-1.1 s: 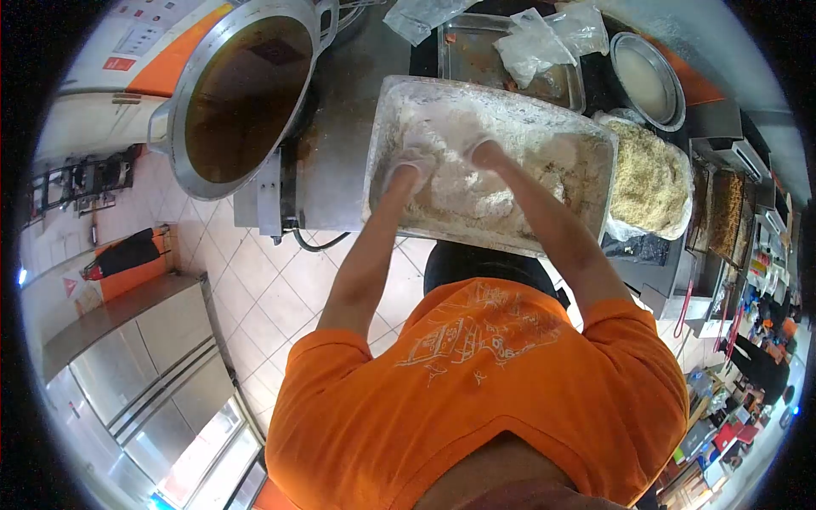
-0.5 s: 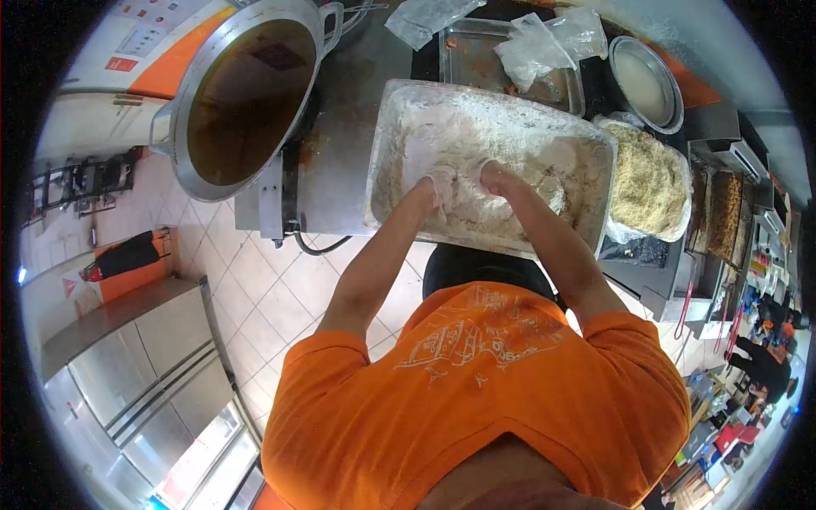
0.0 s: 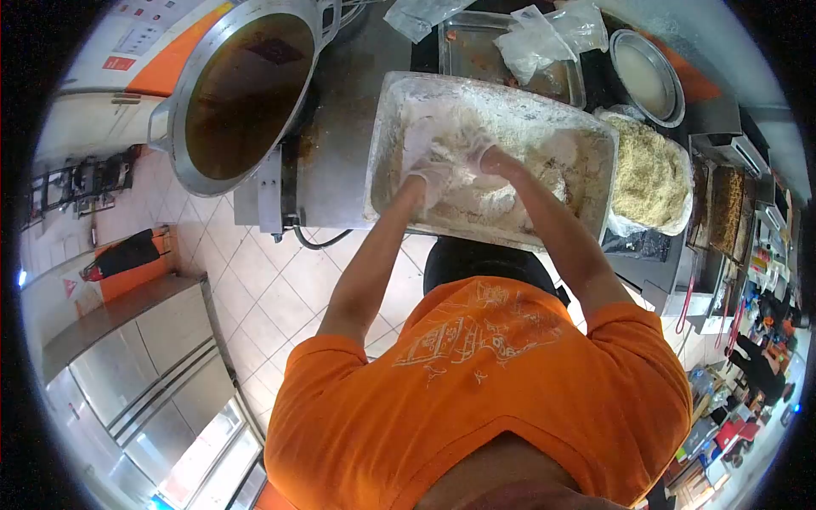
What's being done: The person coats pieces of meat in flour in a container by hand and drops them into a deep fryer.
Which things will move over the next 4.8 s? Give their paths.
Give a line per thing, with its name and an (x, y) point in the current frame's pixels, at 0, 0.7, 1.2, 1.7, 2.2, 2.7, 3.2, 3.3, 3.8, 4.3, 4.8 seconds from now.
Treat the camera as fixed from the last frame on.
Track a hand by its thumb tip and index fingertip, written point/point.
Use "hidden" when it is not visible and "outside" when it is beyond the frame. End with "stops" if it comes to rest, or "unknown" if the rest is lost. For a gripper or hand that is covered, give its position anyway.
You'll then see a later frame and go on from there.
flour-coated meat piece: hidden hidden (495, 193) (494, 171) (507, 162) (630, 177) (708, 230) (697, 226) (687, 231) (687, 231) hidden
flour-coated meat piece: hidden hidden (447, 185) (437, 167) (433, 150) (479, 141) (639, 147) (673, 159) (723, 218) (699, 222) (721, 215)
wire fryer basket with red handle: hidden hidden hidden hidden hidden (694, 201) (694, 201) (694, 201) (694, 201) (718, 229) (716, 225)
left hand: (451, 173)/(448, 159) (435, 161)/(428, 152) (448, 187)/(448, 176) (445, 165)/(440, 145) (450, 157)/(439, 137) (499, 145)/(478, 117) (646, 152)/(638, 124) (680, 160)/(673, 131) (725, 222)/(725, 199) (704, 219)/(704, 208) (720, 221)/(720, 215)
right hand: (467, 156)/(461, 145) (491, 197)/(488, 182) (481, 194)/(481, 181) (491, 181)/(490, 174) (511, 180)/(512, 162) (634, 182)/(641, 171) (710, 231)/(713, 228) (701, 230)/(703, 225) (720, 263)/(720, 259) (710, 304)/(714, 300) (709, 240)/(711, 235)

